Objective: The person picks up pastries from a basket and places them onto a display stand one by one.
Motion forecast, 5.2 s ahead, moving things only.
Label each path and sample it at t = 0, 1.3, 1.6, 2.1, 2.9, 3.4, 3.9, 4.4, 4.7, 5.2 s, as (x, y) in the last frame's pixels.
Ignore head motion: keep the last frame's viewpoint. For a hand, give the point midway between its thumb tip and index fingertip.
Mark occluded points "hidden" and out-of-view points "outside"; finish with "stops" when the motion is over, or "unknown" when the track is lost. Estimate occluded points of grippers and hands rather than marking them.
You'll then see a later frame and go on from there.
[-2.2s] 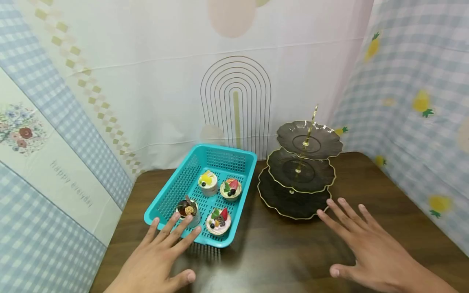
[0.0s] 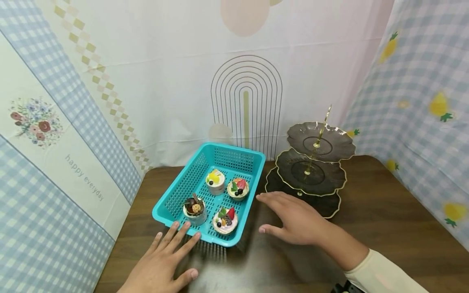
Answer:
pink-frosted fruit tart with strawberry and chocolate lattice: (225, 221) (225, 221) (225, 221) (222, 221) (217, 218) (216, 217) (213, 214) (212, 205) (217, 197) (235, 186)
right hand: (259, 211) (233, 215) (235, 224) (233, 228) (225, 220) (225, 221) (219, 219) (217, 207) (219, 200) (237, 189)

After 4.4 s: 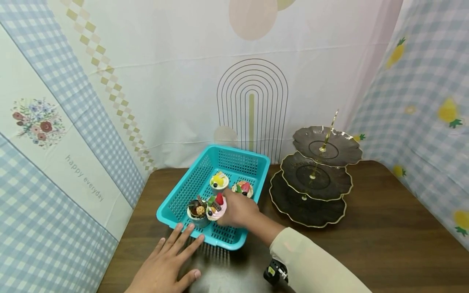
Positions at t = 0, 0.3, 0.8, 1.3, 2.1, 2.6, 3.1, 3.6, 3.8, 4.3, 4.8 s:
pink-frosted fruit tart with strawberry and chocolate lattice: (216, 208) (221, 199) (240, 188) (262, 181) (292, 164) (310, 155) (327, 147) (330, 146) (328, 146) stops
right hand: (221, 209) (223, 203) (242, 192) (265, 183) (294, 167) (311, 159) (328, 151) (331, 149) (329, 150) stops

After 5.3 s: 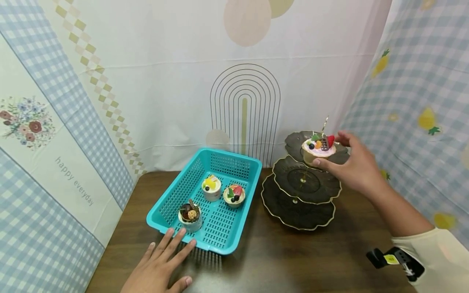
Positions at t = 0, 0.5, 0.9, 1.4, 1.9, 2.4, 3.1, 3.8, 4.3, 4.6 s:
right hand: (327, 145) (323, 144) (284, 173) (250, 195) (231, 203) (219, 207) (206, 209) (202, 211) (198, 214) (198, 214)

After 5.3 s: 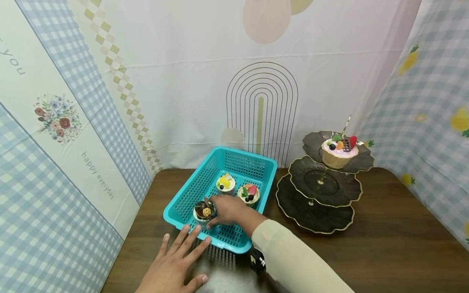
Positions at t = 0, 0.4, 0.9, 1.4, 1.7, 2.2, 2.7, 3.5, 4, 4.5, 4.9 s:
round chocolate-topped cake with cookie: (204, 213) (205, 213) (208, 209) (216, 203) (228, 197) (249, 192) (266, 192) (293, 190) (303, 188) (311, 185) (313, 185)
right hand: (209, 212) (208, 212) (211, 209) (219, 201) (231, 196) (252, 190) (270, 189) (298, 188) (308, 185) (316, 184) (317, 184)

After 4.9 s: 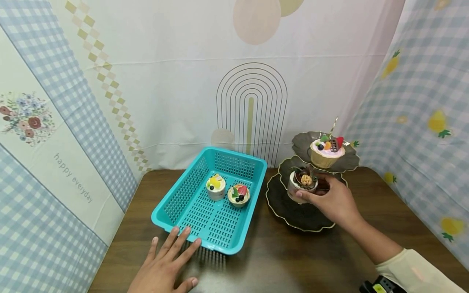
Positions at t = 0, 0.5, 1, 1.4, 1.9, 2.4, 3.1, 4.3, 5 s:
round chocolate-topped cake with cookie: (302, 186) (307, 185) (310, 184) (313, 184) stops
right hand: (306, 185) (311, 185) (314, 186) (318, 183) (318, 183) (318, 185) (311, 194) (256, 194) (244, 193)

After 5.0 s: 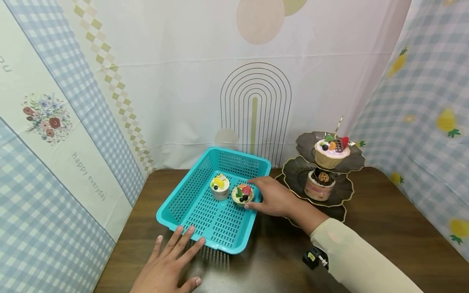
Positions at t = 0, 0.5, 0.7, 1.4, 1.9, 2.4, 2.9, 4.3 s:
cream tart with pink fruit slices and green leaf: (243, 195) (243, 195) (243, 195) (241, 194) (241, 195) (241, 195) (237, 192) (243, 177)
right hand: (248, 193) (243, 191) (242, 191) (243, 197) (246, 198) (246, 200) (241, 195) (243, 178)

